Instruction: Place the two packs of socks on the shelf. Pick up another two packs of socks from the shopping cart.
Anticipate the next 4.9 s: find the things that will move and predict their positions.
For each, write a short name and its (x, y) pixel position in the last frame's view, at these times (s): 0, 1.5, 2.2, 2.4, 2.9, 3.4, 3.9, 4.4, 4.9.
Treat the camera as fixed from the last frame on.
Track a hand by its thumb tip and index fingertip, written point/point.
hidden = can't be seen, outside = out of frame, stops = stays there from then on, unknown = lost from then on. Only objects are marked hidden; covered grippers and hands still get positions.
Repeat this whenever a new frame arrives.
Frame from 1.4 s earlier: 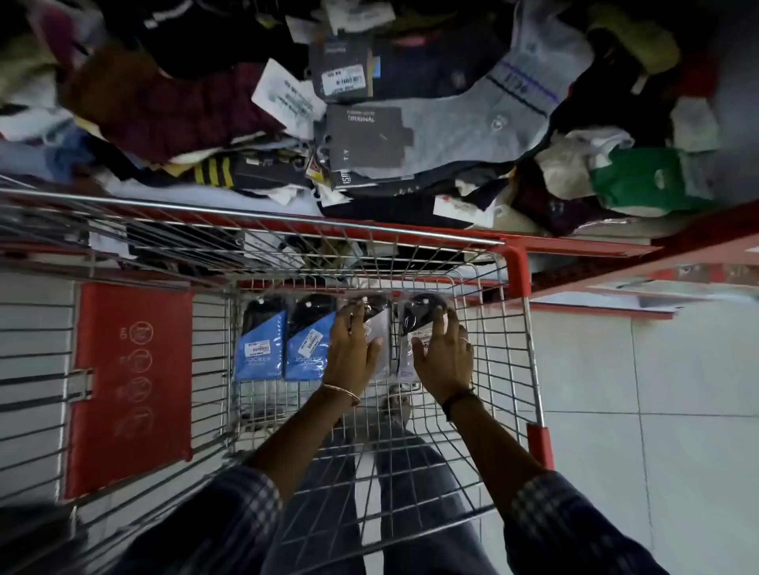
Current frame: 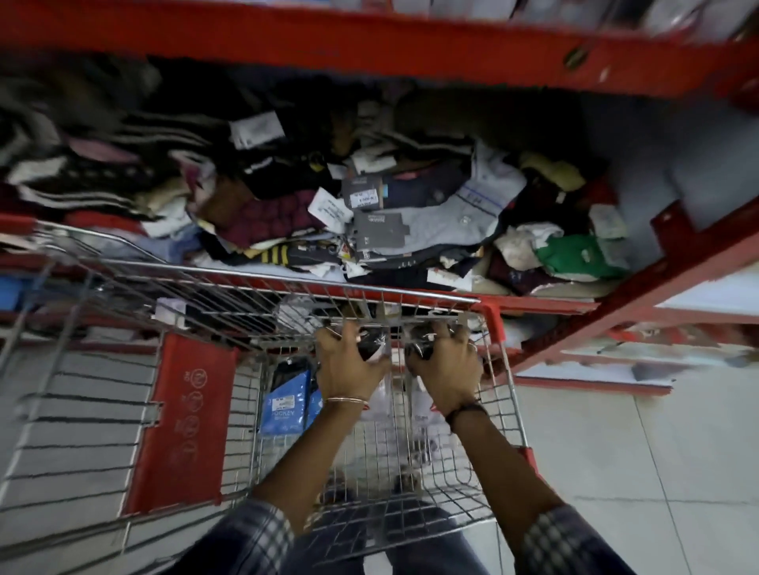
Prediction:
grey and black Reebok sock pack: (371, 362) outside outside outside stops
grey and black Reebok sock pack: (432, 368) outside outside outside stops
blue and black Jockey sock pack: (315, 403) (315, 403) (315, 403) (315, 403) (315, 403) (315, 403) (315, 403) (333, 397) (337, 406)
left hand: (396, 356)/(359, 334) outside (530, 3)/outside (518, 33)/outside (451, 115)/(444, 60) (300, 324)/(305, 305) (280, 384)/(284, 369) (295, 377)/(294, 356) (312, 391)/(296, 360)
right hand: (408, 351)/(435, 325) outside (574, 2)/outside (566, 29)/outside (487, 133)/(503, 87) (343, 334)/(356, 310) (312, 383)/(326, 359) (331, 392)/(332, 369) (326, 403)/(339, 368)

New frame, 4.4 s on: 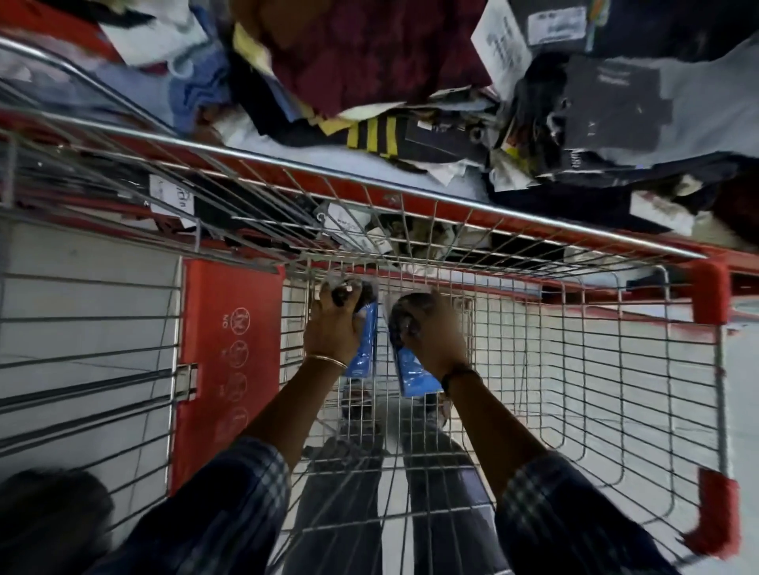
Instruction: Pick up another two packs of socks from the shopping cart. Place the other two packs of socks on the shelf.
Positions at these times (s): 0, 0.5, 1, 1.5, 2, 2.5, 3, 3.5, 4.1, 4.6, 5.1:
blue and black Jockey sock pack: (356, 328) (357, 330) (364, 337) (395, 289) hidden hidden hidden hidden hidden hidden hidden
blue and black Jockey sock pack: (413, 344) (416, 354) (436, 353) (625, 319) hidden hidden hidden hidden hidden hidden hidden
left hand: (361, 312)/(356, 283) (380, 330)/(357, 286) (396, 346)/(360, 284) (477, 305)/(368, 113) unknown
right hand: (405, 334)/(406, 303) (397, 346)/(414, 302) (411, 344)/(441, 295) (549, 284)/(712, 130) unknown

